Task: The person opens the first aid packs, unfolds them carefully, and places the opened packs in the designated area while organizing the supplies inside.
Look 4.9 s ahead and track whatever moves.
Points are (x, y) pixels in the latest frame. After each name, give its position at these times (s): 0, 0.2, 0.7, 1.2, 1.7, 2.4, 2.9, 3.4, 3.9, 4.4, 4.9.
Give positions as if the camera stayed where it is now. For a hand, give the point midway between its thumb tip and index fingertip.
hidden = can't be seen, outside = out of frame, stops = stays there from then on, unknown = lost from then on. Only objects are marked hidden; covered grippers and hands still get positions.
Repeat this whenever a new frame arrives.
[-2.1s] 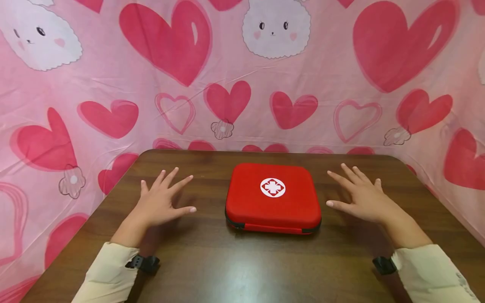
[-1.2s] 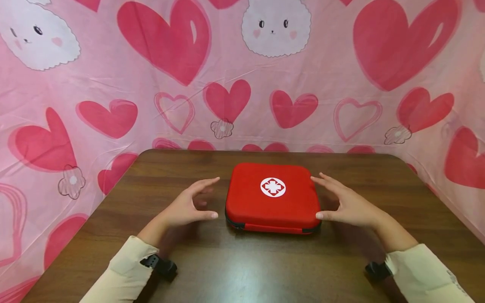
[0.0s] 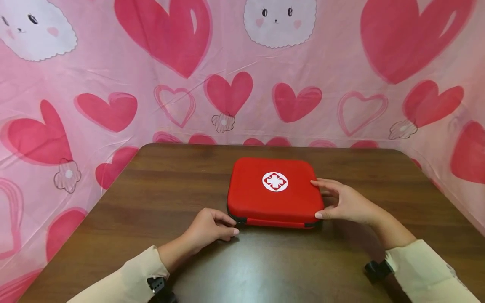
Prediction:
left hand: (237, 232) (240, 233) (231, 229) (223, 221) (223, 200) (222, 192) (218, 181) (221, 185) (222, 201) (222, 197) (223, 188)
right hand: (315, 199) (315, 198) (315, 199) (315, 199) (316, 200) (310, 194) (307, 192) (316, 174) (311, 178) (308, 178) (304, 176)

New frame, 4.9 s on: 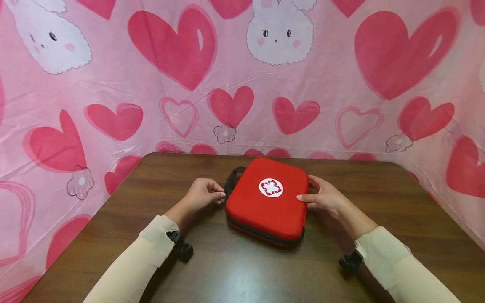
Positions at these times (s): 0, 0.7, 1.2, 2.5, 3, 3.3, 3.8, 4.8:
red first aid case: (268, 199) (267, 197) (268, 197) (266, 207) (265, 212) (263, 208) (259, 201) (262, 201)
left hand: (224, 197) (227, 190) (227, 187) (221, 181) (224, 180) (220, 179) (214, 178) (215, 183)
right hand: (303, 186) (301, 182) (301, 182) (294, 195) (289, 194) (294, 197) (303, 199) (299, 187)

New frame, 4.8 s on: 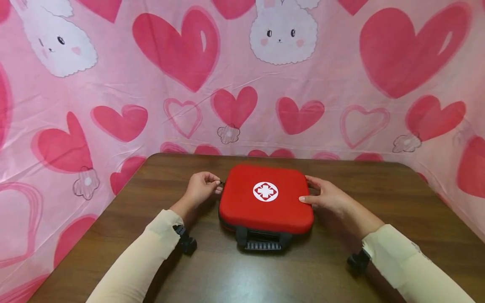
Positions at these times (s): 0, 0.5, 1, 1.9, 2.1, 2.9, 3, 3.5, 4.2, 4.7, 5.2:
red first aid case: (265, 202) (267, 206) (279, 206) (277, 205) (275, 205) (271, 199) (273, 199) (272, 200) (273, 198) stops
left hand: (219, 184) (221, 186) (229, 191) (229, 183) (231, 181) (225, 182) (226, 184) (224, 190) (228, 190) (229, 199) (232, 207)
right hand: (303, 188) (305, 191) (314, 192) (313, 190) (310, 189) (314, 193) (313, 194) (311, 187) (308, 181) (304, 174) (308, 176)

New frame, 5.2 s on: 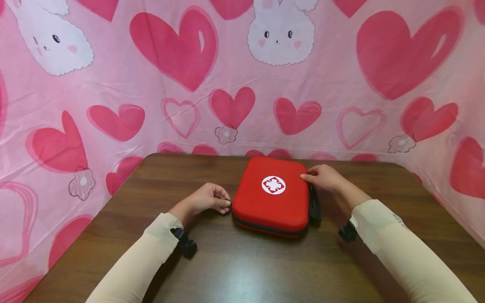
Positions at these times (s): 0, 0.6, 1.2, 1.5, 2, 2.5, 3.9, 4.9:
red first aid case: (272, 195) (273, 195) (272, 196) (273, 196) (272, 196) (272, 193) (257, 190) (250, 188)
left hand: (229, 207) (225, 199) (257, 212) (261, 221) (261, 217) (257, 210) (228, 181) (211, 175)
right hand: (306, 176) (322, 186) (318, 195) (318, 199) (320, 196) (321, 186) (312, 196) (308, 201)

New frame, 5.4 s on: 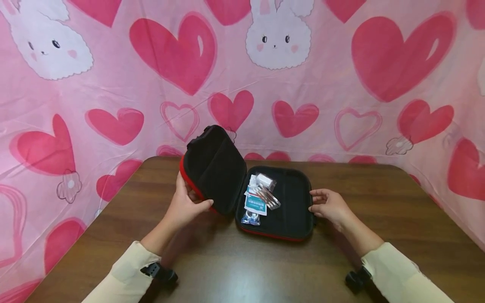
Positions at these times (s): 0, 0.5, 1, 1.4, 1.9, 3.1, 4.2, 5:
left hand: (200, 182) (179, 179) (166, 187) (170, 197) (170, 201) (182, 177) stops
right hand: (311, 203) (310, 202) (311, 200) (313, 202) (313, 205) (297, 190) (273, 203) (269, 200)

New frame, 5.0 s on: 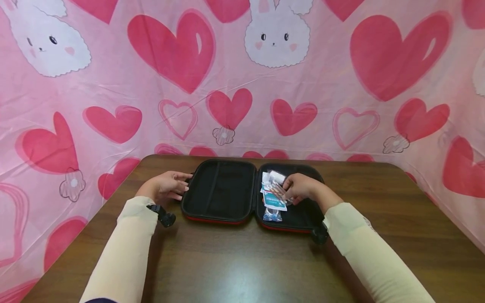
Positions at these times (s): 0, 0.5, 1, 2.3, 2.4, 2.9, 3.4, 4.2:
clear packet of cotton swabs: (282, 194) (287, 189) (308, 180) (311, 182) (310, 182) (303, 183) (299, 186) (294, 195)
right hand: (284, 196) (298, 187) (319, 177) (320, 183) (319, 179) (315, 173) (312, 177) (305, 194)

